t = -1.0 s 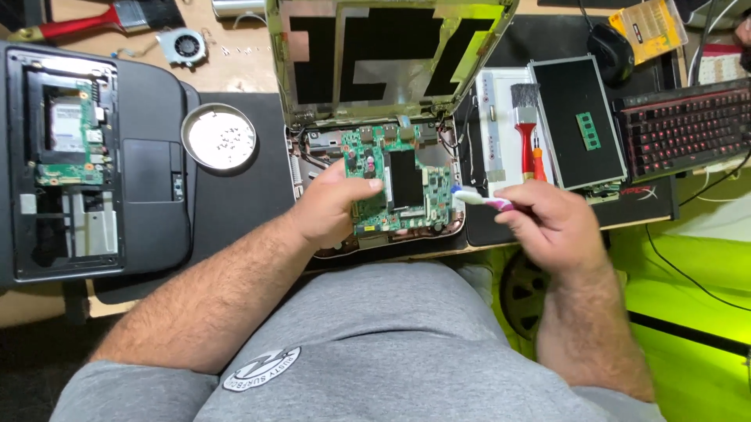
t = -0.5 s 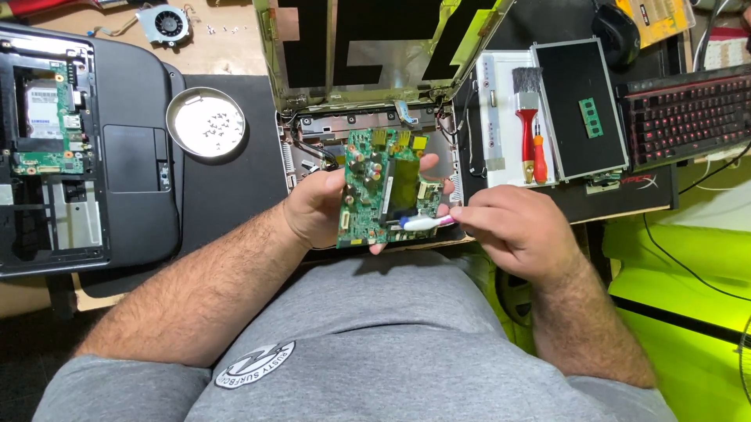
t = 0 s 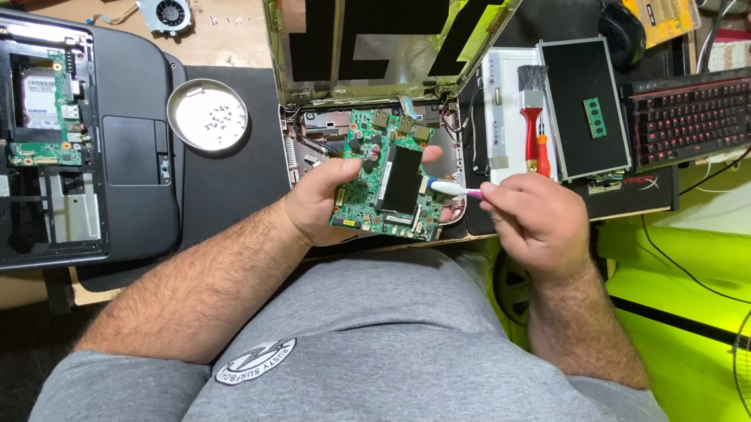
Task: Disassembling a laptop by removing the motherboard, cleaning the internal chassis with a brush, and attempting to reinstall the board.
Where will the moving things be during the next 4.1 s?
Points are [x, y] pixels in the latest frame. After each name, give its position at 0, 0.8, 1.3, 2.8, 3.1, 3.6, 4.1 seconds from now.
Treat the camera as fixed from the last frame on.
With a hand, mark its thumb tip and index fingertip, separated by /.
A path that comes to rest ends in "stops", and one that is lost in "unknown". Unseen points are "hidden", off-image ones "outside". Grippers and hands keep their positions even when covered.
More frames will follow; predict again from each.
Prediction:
green laptop motherboard: [390, 177] [391, 181] [392, 186] [396, 186] [396, 189] [400, 186] [387, 196]
white and purple toothbrush: [472, 192] [468, 201] [458, 217] [465, 188] [468, 180] [468, 174] [456, 168]
left hand: [350, 176]/[395, 167] [373, 184]/[413, 161] [371, 191]/[408, 167] [390, 193]/[419, 182] [392, 194]/[416, 190] [397, 213]/[425, 160] [390, 204]/[423, 147]
right hand: [482, 203]/[479, 195] [484, 211]/[478, 217] [474, 222]/[471, 229] [426, 191]/[428, 165] [428, 185]/[431, 168] [425, 180]/[434, 180] [412, 192]/[418, 176]

